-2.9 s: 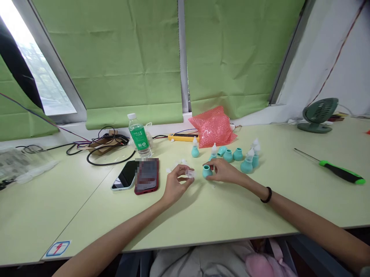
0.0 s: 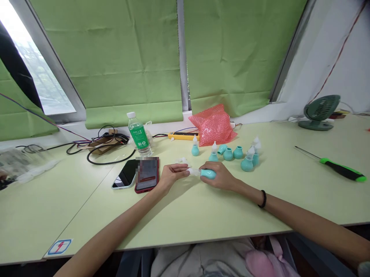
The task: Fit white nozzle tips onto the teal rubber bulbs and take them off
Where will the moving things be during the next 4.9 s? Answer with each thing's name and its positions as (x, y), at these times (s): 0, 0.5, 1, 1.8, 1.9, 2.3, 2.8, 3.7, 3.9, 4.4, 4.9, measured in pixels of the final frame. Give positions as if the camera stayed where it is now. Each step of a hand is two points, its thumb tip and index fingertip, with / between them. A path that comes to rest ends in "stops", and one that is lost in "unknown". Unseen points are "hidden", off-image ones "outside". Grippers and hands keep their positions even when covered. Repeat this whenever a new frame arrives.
teal rubber bulb: (209, 174) (210, 177) (210, 179) (213, 177) (214, 177) (217, 180) (217, 180) (213, 185) (213, 185) (210, 178) (210, 180)
clear plastic nozzle base: (197, 173) (198, 178) (198, 179) (198, 177) (198, 177) (201, 178) (201, 178) (198, 183) (198, 183) (198, 175) (198, 177)
white nozzle tip: (191, 171) (192, 178) (193, 178) (193, 177) (193, 176) (195, 177) (195, 177) (192, 181) (192, 180) (189, 172) (190, 176)
left hand: (190, 173)/(188, 166) (190, 177)/(191, 177) (192, 178)/(191, 181) (194, 177)/(192, 178) (193, 177)/(193, 178) (194, 177)/(194, 176) (195, 178)/(194, 175) (191, 182)/(194, 179) (191, 183)/(195, 179) (191, 178)/(193, 167) (195, 182)/(197, 174)
right hand: (204, 176)/(200, 172) (204, 182)/(202, 181) (205, 183)/(200, 179) (203, 180)/(206, 183) (204, 179)/(205, 184) (204, 174)/(205, 184) (204, 173)/(207, 186) (202, 185)/(207, 190) (202, 186)/(207, 190) (200, 182)/(198, 176) (202, 182)/(199, 174)

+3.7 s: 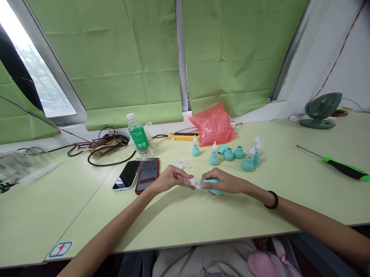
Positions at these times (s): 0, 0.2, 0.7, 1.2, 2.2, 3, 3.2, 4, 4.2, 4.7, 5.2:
teal rubber bulb: (214, 186) (213, 186) (210, 179) (210, 181) (213, 162) (209, 164) stops
clear plastic nozzle base: (198, 184) (198, 184) (198, 176) (198, 177) (207, 157) stops
white nozzle tip: (193, 182) (192, 181) (190, 173) (191, 177) (204, 152) (208, 153) stops
clear plastic nozzle base: hidden hidden hidden hidden hidden hidden hidden (181, 167) (196, 179) (197, 181) (197, 182)
left hand: (191, 183)/(194, 180) (191, 184)/(195, 180) (191, 180)/(193, 168) (195, 183)/(197, 174) (185, 174)/(189, 162) (182, 172)/(187, 165) (184, 176)/(190, 171) (183, 171)/(185, 164) (195, 180)/(196, 177) (195, 183)/(197, 180) (197, 187)/(198, 183)
right hand: (203, 186)/(207, 191) (202, 188)/(207, 191) (201, 183)/(199, 176) (202, 183)/(199, 175) (208, 161)/(207, 154) (211, 162)/(213, 147) (208, 177)/(204, 173) (208, 185)/(202, 186) (209, 182)/(203, 183) (205, 180)/(199, 177) (200, 182)/(197, 181)

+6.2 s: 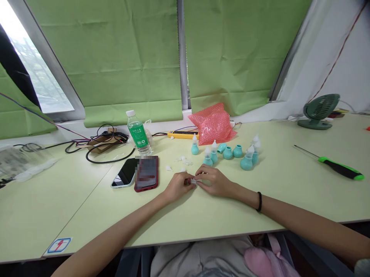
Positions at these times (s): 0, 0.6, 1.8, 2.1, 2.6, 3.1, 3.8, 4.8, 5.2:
teal rubber bulb: (228, 154) (228, 154) (228, 154) (228, 154) (228, 154) (228, 154) (227, 153) (205, 175) (203, 179)
clear plastic nozzle base: (195, 182) (194, 181) (195, 182) (196, 180) (195, 177) (195, 176) (193, 175) stops
left hand: (195, 185)/(196, 185) (195, 185)/(194, 187) (196, 186)/(196, 184) (195, 183)/(194, 179) (197, 181)/(199, 177) (198, 179)/(198, 178) (197, 177)/(195, 176) (192, 173)/(192, 171) (191, 175)/(193, 172)
right hand: (198, 183)/(194, 182) (198, 182)/(195, 182) (197, 185)/(192, 184) (198, 183)/(194, 177) (202, 179)/(197, 180) (203, 181)/(199, 174) (230, 155)/(225, 152) (206, 184)/(200, 172) (199, 187)/(195, 177)

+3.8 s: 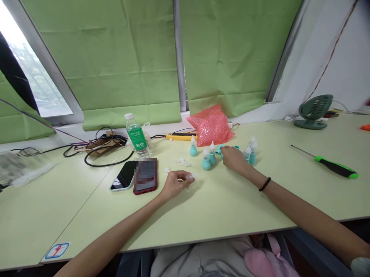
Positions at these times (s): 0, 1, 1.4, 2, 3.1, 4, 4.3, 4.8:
teal rubber bulb: (225, 154) (203, 176) (201, 180) (203, 180) (209, 186) (208, 185) (207, 185) (205, 182)
clear plastic nozzle base: (191, 177) (190, 174) (191, 176) (194, 179) (198, 187) (198, 179) (198, 180) (194, 181)
left hand: (195, 179)/(194, 178) (190, 175)/(190, 173) (189, 177)/(191, 174) (195, 181)/(196, 181) (200, 192)/(202, 186) (180, 170)/(184, 163) (185, 179)/(188, 171) (187, 181)/(189, 175)
right hand: (227, 156)/(223, 153) (204, 185)/(198, 174) (197, 189)/(193, 179) (206, 180)/(199, 178) (208, 201)/(207, 196) (197, 184)/(197, 188) (198, 187)/(197, 189) (199, 186)/(197, 183)

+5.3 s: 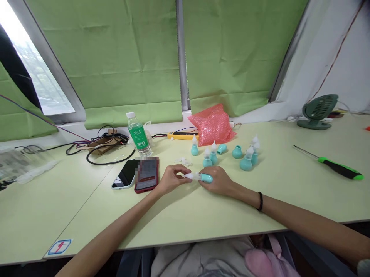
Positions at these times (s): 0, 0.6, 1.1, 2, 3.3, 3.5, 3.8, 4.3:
teal rubber bulb: (206, 178) (206, 180) (206, 183) (207, 183) (176, 154) stops
clear plastic nozzle base: (196, 176) (197, 178) (197, 181) (198, 183) (174, 147) stops
white nozzle tip: (189, 175) (191, 177) (192, 180) (192, 183) (172, 141) (175, 143) stops
left hand: (192, 180)/(191, 174) (191, 179)/(194, 174) (193, 185)/(194, 184) (193, 187)/(194, 185) (177, 143)/(172, 148) (177, 141)/(175, 147) stops
right hand: (203, 180)/(200, 179) (202, 181)/(200, 180) (201, 188)/(202, 187) (201, 190)/(202, 189) (195, 184)/(192, 175) stops

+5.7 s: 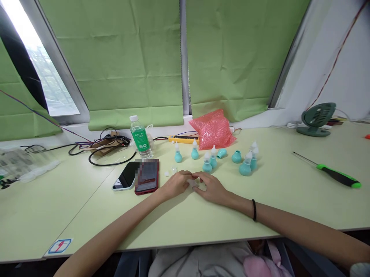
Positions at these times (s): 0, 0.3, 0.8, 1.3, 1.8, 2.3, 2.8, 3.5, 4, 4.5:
left hand: (188, 183)/(198, 181) (188, 181)/(196, 176) (185, 181)/(184, 182) (185, 183)/(187, 183) (191, 184)/(195, 182) (192, 184)/(197, 180) (190, 183)/(199, 180) (192, 183)/(195, 180) (192, 184)/(196, 176) (193, 188)/(196, 181)

